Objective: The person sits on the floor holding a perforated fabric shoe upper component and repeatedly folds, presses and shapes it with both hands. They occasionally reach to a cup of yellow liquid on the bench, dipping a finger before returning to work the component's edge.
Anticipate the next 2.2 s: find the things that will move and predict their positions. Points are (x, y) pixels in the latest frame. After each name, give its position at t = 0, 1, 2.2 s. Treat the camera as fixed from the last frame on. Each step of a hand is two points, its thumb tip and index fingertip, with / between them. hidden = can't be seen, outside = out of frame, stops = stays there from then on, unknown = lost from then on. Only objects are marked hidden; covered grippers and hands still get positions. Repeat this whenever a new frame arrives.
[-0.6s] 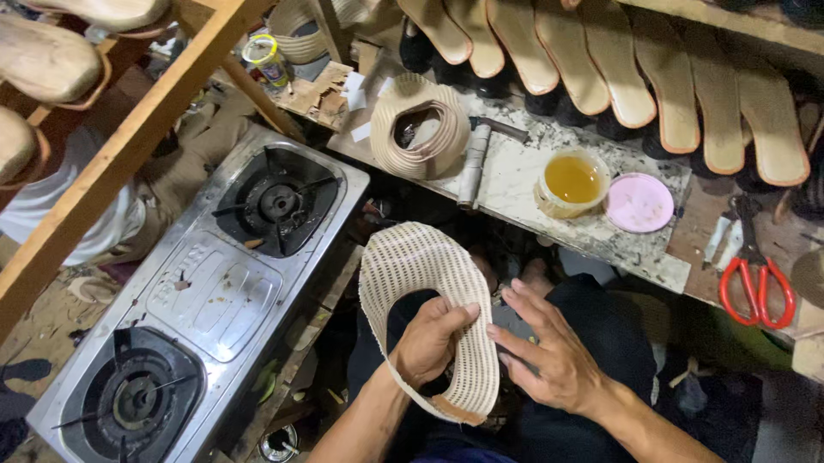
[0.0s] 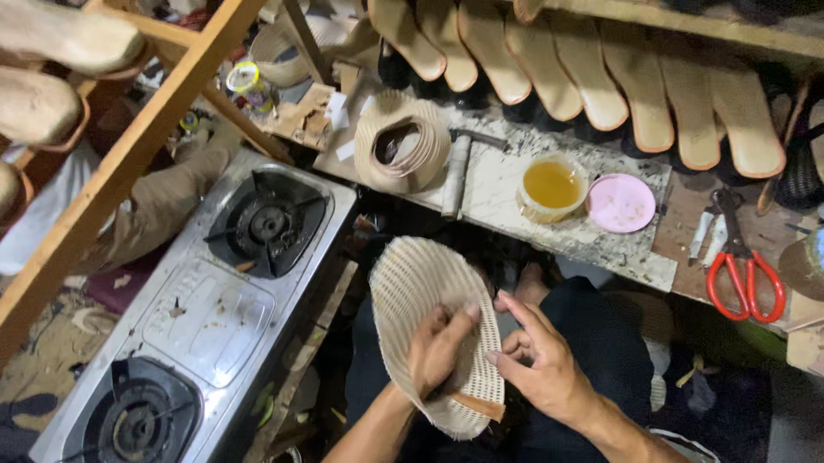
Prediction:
beige perforated fabric shoe upper: (435, 322) (417, 313) (403, 306)
right hand: (497, 359)/(502, 296) (499, 354)/(481, 317) (500, 339)/(487, 303)

